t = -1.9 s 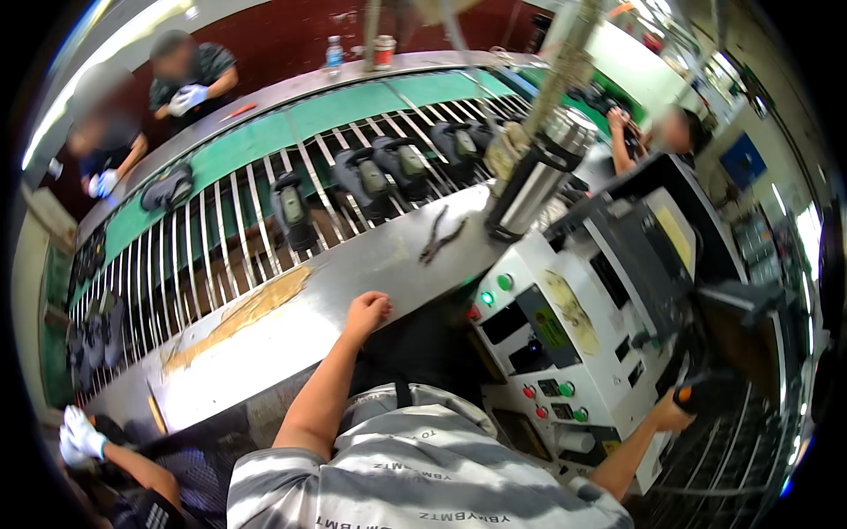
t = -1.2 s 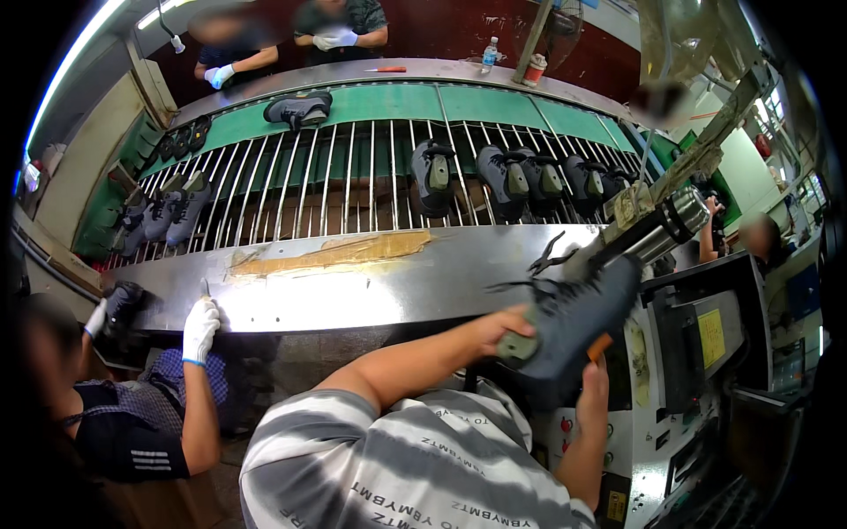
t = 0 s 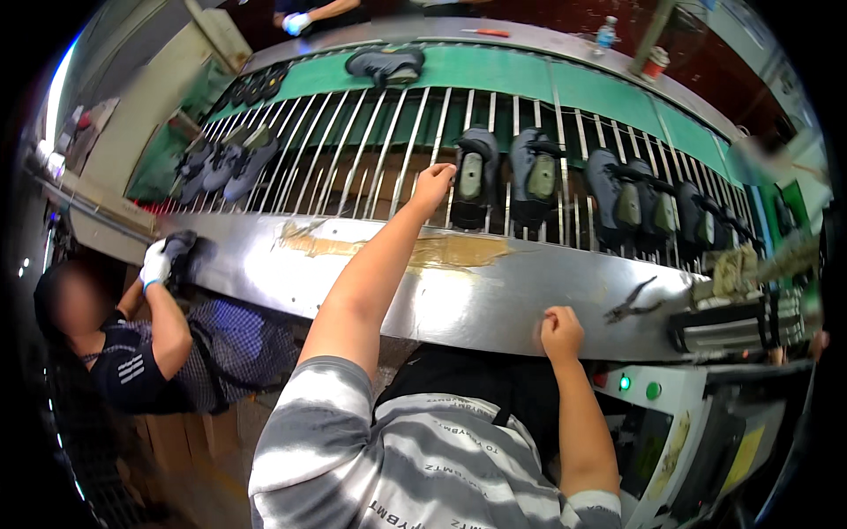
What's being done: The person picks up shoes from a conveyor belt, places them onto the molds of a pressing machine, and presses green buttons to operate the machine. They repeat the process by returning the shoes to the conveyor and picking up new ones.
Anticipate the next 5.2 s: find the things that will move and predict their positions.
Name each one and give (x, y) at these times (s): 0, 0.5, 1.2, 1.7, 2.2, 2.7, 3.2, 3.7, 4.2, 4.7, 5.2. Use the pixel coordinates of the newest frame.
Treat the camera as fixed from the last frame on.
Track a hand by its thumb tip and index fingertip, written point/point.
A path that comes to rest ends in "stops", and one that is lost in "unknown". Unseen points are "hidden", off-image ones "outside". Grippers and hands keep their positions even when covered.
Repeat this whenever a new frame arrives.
gray shoe on green last: (385, 63) (382, 66) (370, 101) (360, 285) (505, 515) outside outside outside outside outside hidden
left hand: (453, 168)/(454, 169) (378, 93)/(371, 99) (350, 113)/(354, 123) (303, 305)/(323, 302) (499, 520)/(496, 511) (533, 509)/(526, 505) (503, 311)/(490, 314) (555, 355)/(544, 353) (577, 512)/(573, 507) (505, 326)/(522, 303) (493, 323)/(510, 308)
right hand: (553, 318)/(550, 314) (540, 339)/(546, 341) (532, 335)/(538, 340) (500, 358)/(492, 357) (543, 488)/(499, 472) outside outside outside outside (618, 525)/outside (632, 511)/(620, 521)

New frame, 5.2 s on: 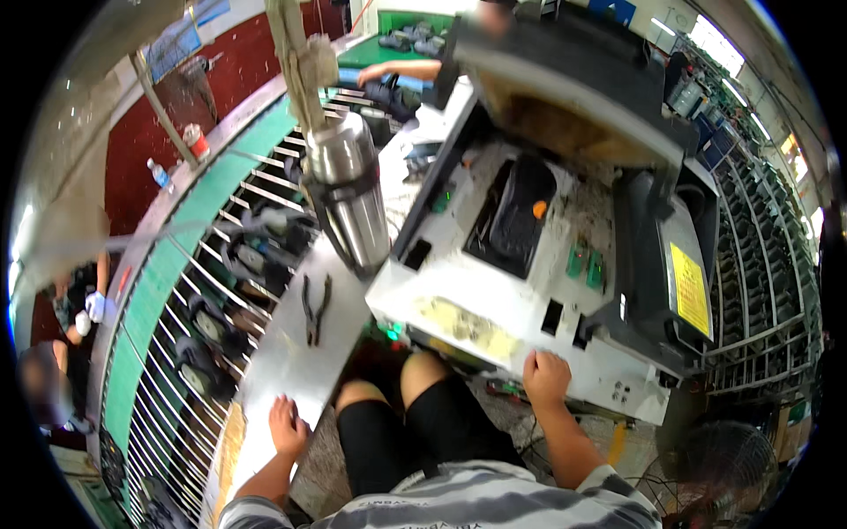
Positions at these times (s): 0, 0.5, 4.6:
left hand: (298, 421)/(291, 404) (301, 396)/(291, 386) unknown
right hand: (532, 351)/(538, 366) (525, 342)/(529, 353) (548, 234)/(561, 225)

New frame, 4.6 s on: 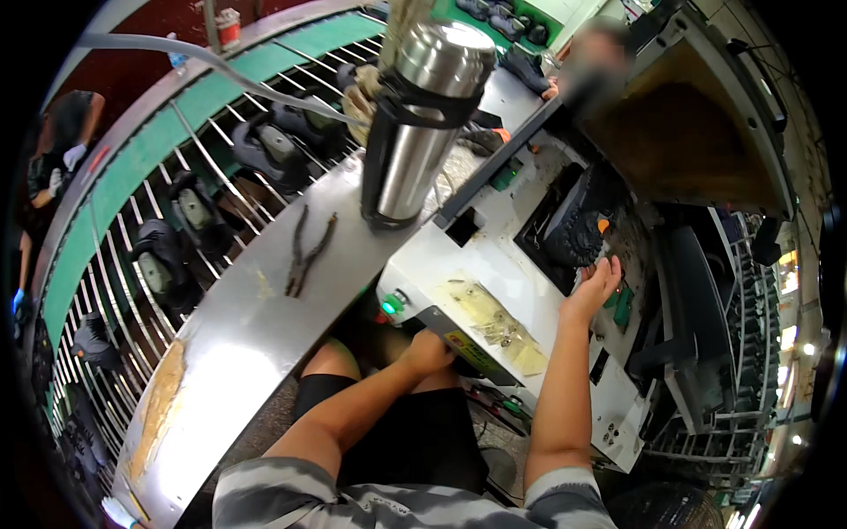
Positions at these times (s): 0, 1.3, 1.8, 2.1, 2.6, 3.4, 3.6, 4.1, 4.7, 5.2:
gray shoe on green last: (582, 218) (253, 330) (140, 299) (142, 292) (149, 283) stops
gray shoe on green last: (97, 341) (97, 341) (97, 341) (97, 341) (104, 337) (315, 413) (383, 439) (461, 428) (572, 225) (573, 219)
right hand: (603, 256)/(613, 251) (324, 372)/(319, 321) (270, 418)/(268, 406) (230, 391)/(230, 387) (229, 395)/(230, 394) (407, 343)/(366, 348) (466, 392)/(436, 402) (513, 416)/(477, 393) (578, 192)/(617, 198) (549, 226)/(587, 201)

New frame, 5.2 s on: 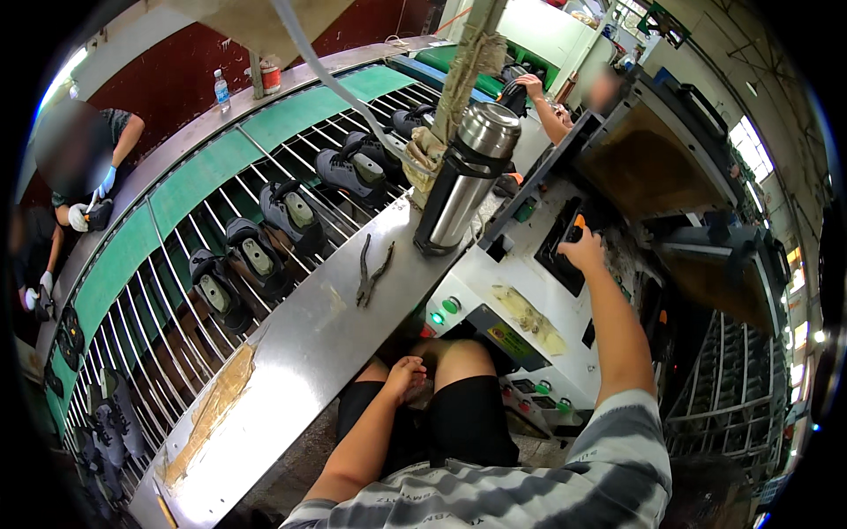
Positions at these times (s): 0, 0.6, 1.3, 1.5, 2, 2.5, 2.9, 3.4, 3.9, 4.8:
gray shoe on green last: (658, 324) (658, 324) (664, 310) (681, 318) (644, 355) (287, 405) (190, 324) (202, 309) stops
gray shoe on green last: hidden hidden (94, 329) (94, 329) (94, 329) (94, 329) (94, 329) (94, 329) (97, 318) (230, 425)
left hand: (417, 362)/(420, 360) (420, 339)/(418, 330) (398, 378)/(404, 375) (409, 376)/(413, 373) (443, 403)/(445, 387) (283, 443)/(271, 396) (186, 316)/(179, 309) (163, 312)/(156, 314) (109, 315)/(101, 336) (226, 486)/(239, 450)
right hand: (560, 247)/(587, 226) (605, 300)/(616, 286) (654, 315)/(674, 315) (665, 324)/(688, 334) (617, 382)/(617, 377) (440, 440)/(430, 415) (378, 434)/(371, 420) (230, 395)/(228, 388) (232, 411)/(237, 407) (240, 415)/(233, 412)

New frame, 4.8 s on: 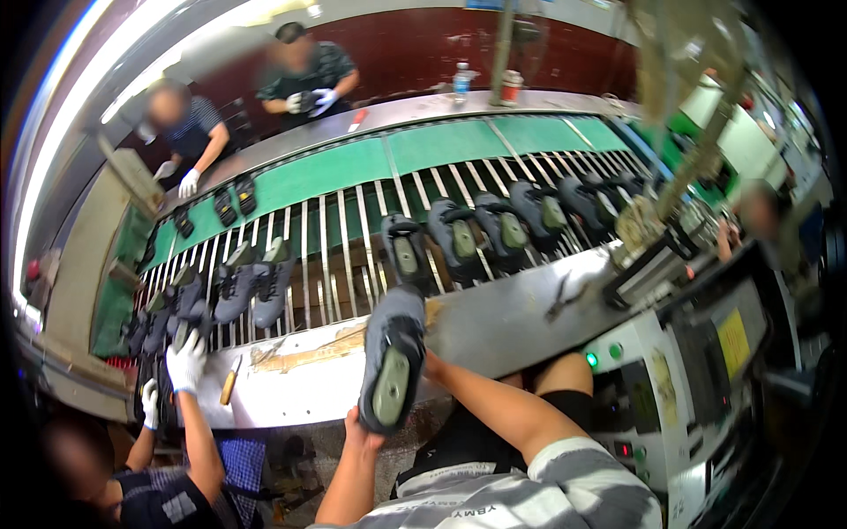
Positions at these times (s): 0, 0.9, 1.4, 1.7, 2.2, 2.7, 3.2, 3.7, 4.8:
gray shoe on green last: (393, 357) (669, 442) (750, 455) (736, 441) (736, 447) (736, 447) hidden hidden hidden
gray shoe on green last: hidden (381, 258) (381, 258) (381, 258) (381, 258) (381, 258) (381, 258) (374, 230) (417, 344)
left hand: (348, 403)/(378, 382) (533, 430)/(539, 427) (530, 408)/(532, 408) (534, 410)/(535, 411) (598, 464)/(597, 463) (609, 456)/(609, 457) (416, 312)/(407, 300) (363, 249)/(354, 223) (413, 328)/(396, 283)
right hand: (398, 355)/(388, 350) (672, 467)/(670, 442) (754, 452)/(766, 460) (741, 436)/(755, 440) (692, 517)/(687, 521) (623, 520)/(619, 520) (588, 428)/(591, 432) (588, 428)/(591, 433) (601, 424)/(603, 426)

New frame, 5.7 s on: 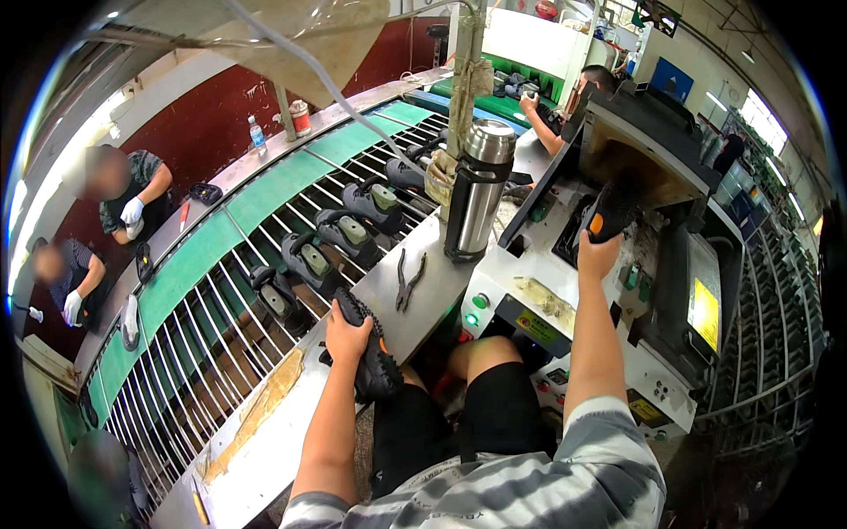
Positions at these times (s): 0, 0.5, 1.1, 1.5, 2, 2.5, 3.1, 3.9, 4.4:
gray shoe on green last: (611, 212) (483, 262) (232, 332) (251, 316) (256, 317) (256, 317) (256, 317) (256, 317) hidden
gray shoe on green last: hidden hidden hidden hidden hidden hidden hidden (686, 304) (702, 289)
gray shoe on green last: (367, 346) (344, 343) (357, 345) (377, 370) (567, 323) (601, 227) (593, 226) (592, 228) hidden
left hand: (368, 320)/(331, 301) (363, 361)/(364, 324) (231, 343)/(224, 339) (261, 327)/(236, 329) (330, 389)/(331, 388) (335, 392)/(334, 391) (329, 392)/(330, 394) (433, 326)/(436, 323) (357, 376)/(359, 376)
right hand: (584, 231)/(621, 231) (461, 310)/(461, 296) (373, 364)/(386, 324) (395, 394)/(401, 356) (595, 358)/(580, 329) (599, 215)/(619, 204) (584, 222)/(601, 217) (687, 315)/(704, 307) (688, 307)/(707, 310)

